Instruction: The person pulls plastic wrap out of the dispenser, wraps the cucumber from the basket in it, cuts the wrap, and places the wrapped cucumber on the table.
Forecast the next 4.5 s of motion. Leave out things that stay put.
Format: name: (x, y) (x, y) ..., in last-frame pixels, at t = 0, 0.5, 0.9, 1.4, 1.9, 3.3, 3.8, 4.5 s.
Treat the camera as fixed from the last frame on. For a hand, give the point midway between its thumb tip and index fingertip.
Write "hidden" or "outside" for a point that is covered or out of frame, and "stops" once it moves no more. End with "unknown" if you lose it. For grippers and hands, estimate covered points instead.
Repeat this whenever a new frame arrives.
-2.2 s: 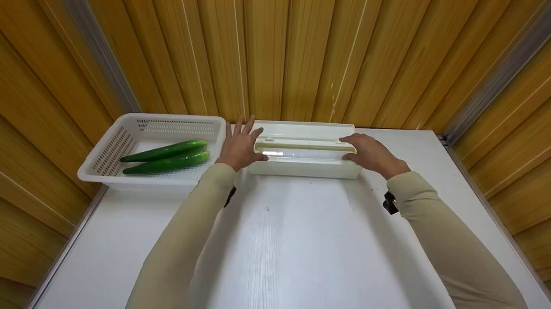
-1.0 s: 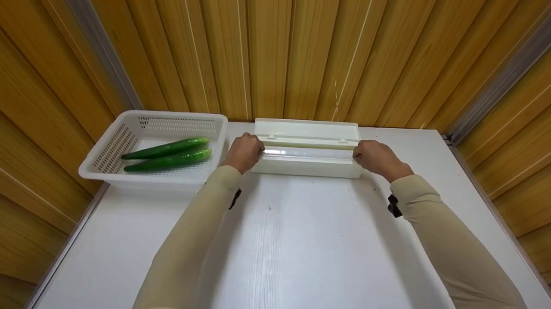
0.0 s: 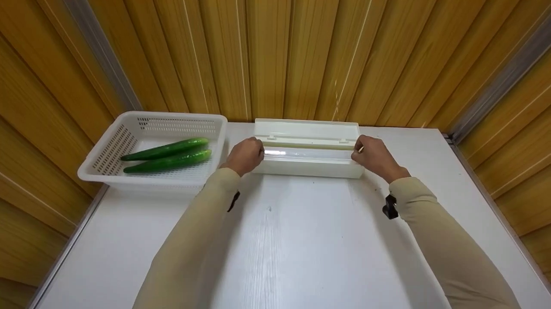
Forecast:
clear plastic wrap: (308, 154) (308, 154) (309, 153) (309, 152) (308, 152) (309, 147) (310, 145) (310, 141)
left hand: (266, 155) (269, 151) (270, 150) (271, 151) (270, 148) (266, 140) (264, 136) (264, 130)
right hand: (360, 155) (359, 150) (357, 151) (358, 153) (357, 150) (363, 142) (366, 141) (370, 134)

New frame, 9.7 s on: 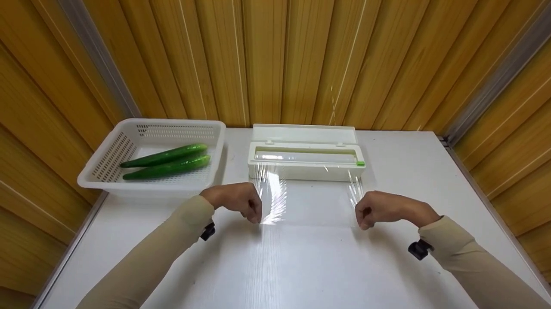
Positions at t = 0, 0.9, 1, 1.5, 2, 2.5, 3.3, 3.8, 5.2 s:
clear plastic wrap: (308, 196) (308, 199) (309, 199) (308, 201) (308, 202) (309, 203) (308, 206) stops
left hand: (261, 225) (260, 233) (260, 234) (262, 237) (262, 239) (261, 241) (265, 246) (267, 244) (271, 242)
right hand: (368, 231) (370, 239) (370, 240) (367, 245) (368, 247) (372, 249) (362, 248) (362, 249) (355, 235)

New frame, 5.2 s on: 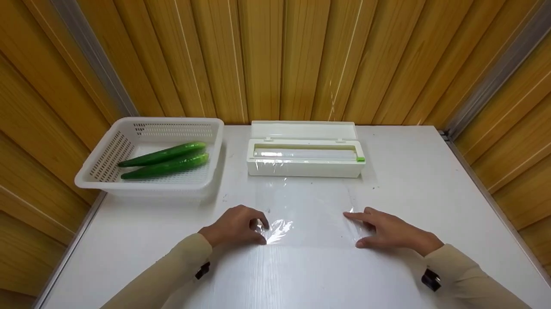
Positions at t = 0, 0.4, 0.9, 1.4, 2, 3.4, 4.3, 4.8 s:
green cucumber: (166, 167) (166, 167) (166, 167) (166, 167) (166, 167) (166, 169) (169, 166) (175, 157)
left hand: (271, 240) (271, 237) (259, 210) (226, 167) (197, 160) (177, 170) (181, 170) (189, 158)

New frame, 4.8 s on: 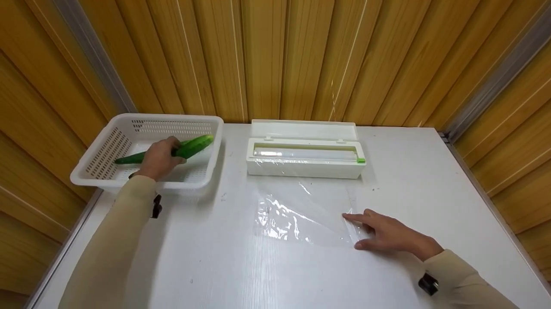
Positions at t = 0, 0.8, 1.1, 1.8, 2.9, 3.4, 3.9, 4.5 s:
green cucumber: (173, 155) (189, 146) (203, 147) (241, 159) (294, 195) (305, 206) (308, 213) (310, 218)
left hand: (187, 157) (207, 145) (222, 147) (260, 162) (310, 200) (320, 210) (323, 217) (326, 222)

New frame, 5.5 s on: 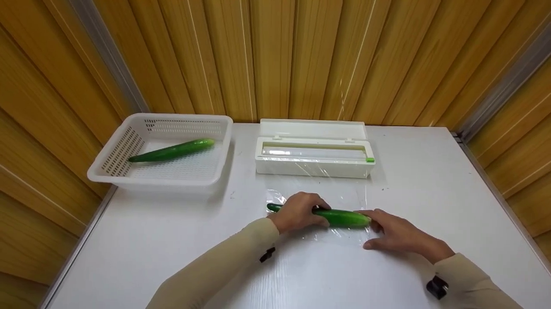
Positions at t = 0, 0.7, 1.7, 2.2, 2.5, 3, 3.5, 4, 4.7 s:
right hand: (364, 232) (373, 246) (374, 249) (375, 246) (379, 235) (374, 232) (375, 223) (369, 212) (366, 213)

